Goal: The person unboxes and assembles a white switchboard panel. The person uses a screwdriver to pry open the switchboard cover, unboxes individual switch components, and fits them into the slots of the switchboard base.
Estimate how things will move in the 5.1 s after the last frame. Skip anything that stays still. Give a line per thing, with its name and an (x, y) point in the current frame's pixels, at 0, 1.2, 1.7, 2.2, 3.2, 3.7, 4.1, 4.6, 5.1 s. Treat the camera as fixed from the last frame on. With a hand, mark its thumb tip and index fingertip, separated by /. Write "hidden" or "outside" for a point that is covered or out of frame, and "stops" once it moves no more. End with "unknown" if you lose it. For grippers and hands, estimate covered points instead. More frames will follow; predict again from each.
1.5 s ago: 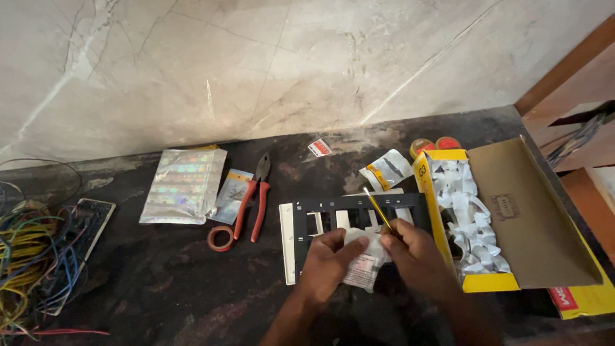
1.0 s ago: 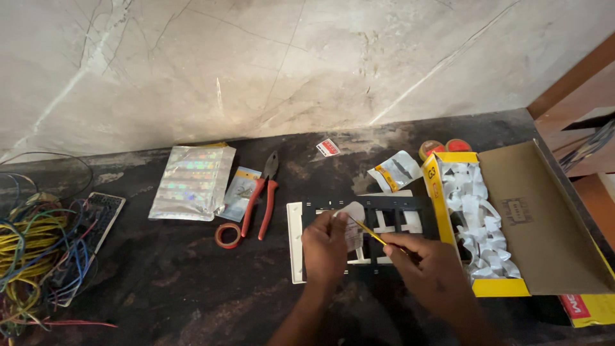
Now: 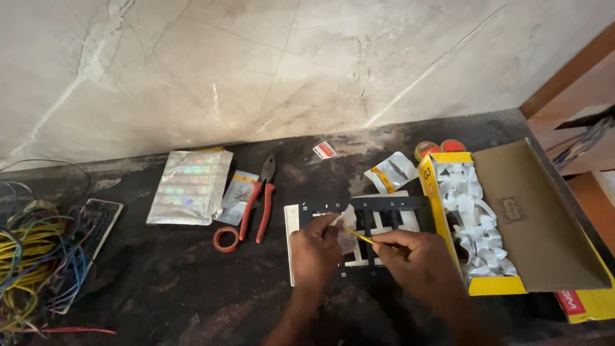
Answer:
yellow screwdriver: (370, 240) (399, 211) (364, 237) (372, 226) (380, 213) (391, 215) (385, 208) (396, 182) (381, 177)
white and yellow switch packet: (345, 231) (333, 227) (336, 225) (334, 221) (354, 232) (364, 234) (372, 239) (376, 208) (368, 206)
left hand: (339, 219)/(338, 214) (322, 224)/(325, 211) (320, 219)/(325, 207) (317, 212)/(319, 211) (341, 216)/(342, 223) (349, 227)/(348, 219) (358, 234)/(358, 228) (358, 206)/(362, 196) (351, 206)/(356, 196)
right hand: (374, 248)/(376, 241) (406, 218)/(413, 220) (363, 243)/(362, 236) (383, 238)/(385, 239) (362, 242)/(360, 234) (375, 236)/(371, 241) (378, 231)/(376, 238) (386, 201)/(382, 207) (375, 197)/(372, 206)

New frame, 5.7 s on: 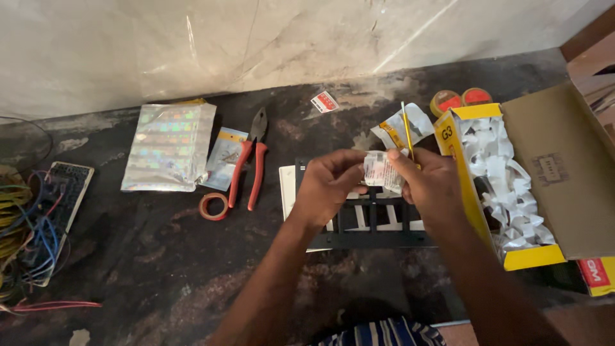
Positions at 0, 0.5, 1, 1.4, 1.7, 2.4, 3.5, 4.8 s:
yellow screwdriver: (408, 136) (418, 139) (408, 130) (423, 113) (399, 100) (396, 121) (389, 174) (373, 175)
white and yellow switch packet: (381, 170) (383, 166) (374, 159) (379, 142) (351, 101) (333, 97) stops
white modular switch: hidden hidden hidden (338, 139) (341, 132) (364, 131) (370, 185) (357, 184)
left hand: (362, 167)/(371, 159) (370, 167)/(370, 157) (347, 144)/(361, 146) (324, 132)/(339, 138) (325, 130)/(338, 131) (358, 153)/(358, 134) (360, 169)/(352, 156) (360, 180)/(346, 161)
right hand: (392, 153)/(388, 167) (392, 156)/(391, 158) (388, 147)/(388, 150) (401, 132)/(402, 146) (378, 118)/(388, 96) (375, 141)/(373, 123) (364, 194)/(379, 188) (355, 195)/(379, 200)

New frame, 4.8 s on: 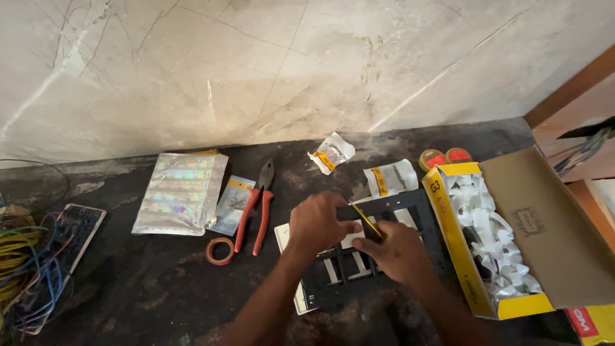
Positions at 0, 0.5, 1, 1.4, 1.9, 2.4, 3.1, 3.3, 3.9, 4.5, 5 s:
yellow screwdriver: (369, 224) (377, 224) (477, 214) (477, 209) (466, 206) (521, 201) (397, 222) (404, 229) (400, 219) (424, 226) (380, 234)
white and yellow switch packet: hidden hidden hidden hidden hidden (456, 211) (364, 217) (364, 223) (376, 233) (380, 246) (361, 218)
white and yellow switch packet: hidden hidden hidden hidden hidden (437, 230) (371, 243) (379, 251) (401, 272) stops
left hand: (358, 230)/(345, 210) (360, 225)/(346, 207) (354, 203)/(349, 196) (370, 202)/(363, 198) (362, 213)/(356, 210) (373, 219)/(367, 217) (345, 203)/(380, 207) (352, 215)/(374, 211) (362, 212)/(376, 223) (372, 229)/(381, 239) (351, 205)/(356, 204)
right hand: (352, 244)/(375, 249) (355, 246)/(373, 251) (456, 221)/(479, 216) (460, 213)/(469, 211) (463, 217)/(473, 211) (483, 214)/(478, 214) (389, 243)/(385, 234) (393, 248)/(392, 245) (389, 248)/(388, 229) (400, 243)/(396, 242) (388, 252)/(386, 233)

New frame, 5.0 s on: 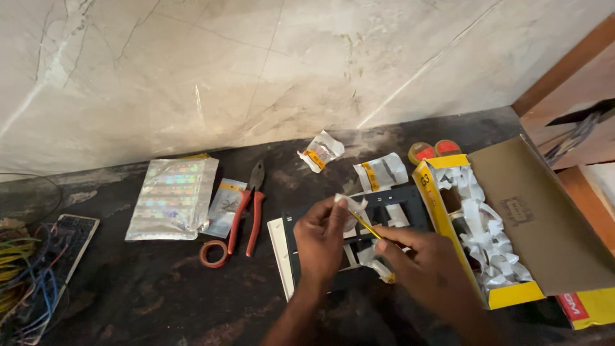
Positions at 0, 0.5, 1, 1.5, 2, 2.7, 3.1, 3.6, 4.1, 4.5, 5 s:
yellow screwdriver: (371, 230) (376, 222) (402, 210) (392, 209) (371, 225) (413, 198) (398, 198) (409, 191) (407, 193) (378, 164) (400, 178)
white and yellow switch packet: (352, 214) (351, 218) (342, 218) (359, 228) (349, 236) (369, 218) (372, 211) (380, 209) (373, 213) (362, 156) (375, 155)
white modular switch: hidden hidden hidden hidden hidden hidden hidden hidden hidden (344, 195) (369, 188)
small red and white label card: hidden hidden hidden hidden hidden hidden hidden (347, 225) (348, 236) (327, 230) (322, 209)
left hand: (341, 202)/(346, 202) (342, 211)/(342, 206) (324, 204)/(331, 209) (357, 206)/(356, 215) (342, 208)/(343, 217) (346, 204)/(361, 207) (355, 207)/(357, 214) (345, 198)/(353, 191) (352, 198)/(359, 203) (335, 190)/(340, 197) (328, 158)/(326, 168)
right hand: (379, 247)/(377, 228) (390, 233)/(386, 222) (377, 229)/(387, 231) (366, 229)/(367, 227) (352, 253)/(355, 250) (386, 220)/(385, 215) (379, 213)/(376, 216) (394, 209)/(383, 212) (378, 207)/(385, 225) (359, 182)/(379, 143) (372, 202)/(375, 183)

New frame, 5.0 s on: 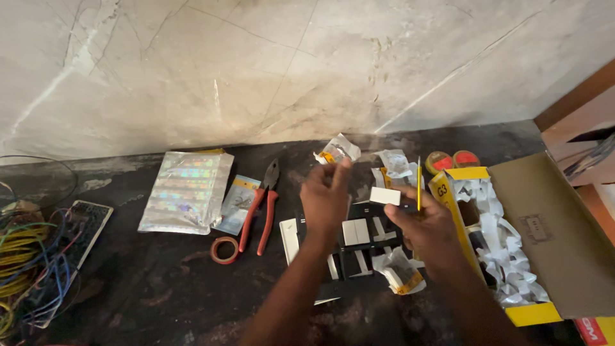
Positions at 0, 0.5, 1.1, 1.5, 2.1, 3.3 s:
yellow screwdriver: (419, 188) (413, 196) (414, 208) (398, 218) (385, 225) (408, 228)
white modular switch: (385, 196) (382, 206) (396, 210) (391, 226) (379, 230) (379, 233)
small red and white label card: (337, 215) (334, 194) stops
left hand: (346, 164)/(343, 173) (390, 207)/(390, 205) (382, 228)/(384, 211) (373, 212)/(370, 201) (372, 211)/(372, 205) (382, 224)/(371, 206)
right hand: (388, 211)/(391, 192) (395, 215)/(390, 195) (394, 216)/(390, 219) (386, 233)/(390, 235) (371, 235)/(384, 242) (385, 242)/(402, 229)

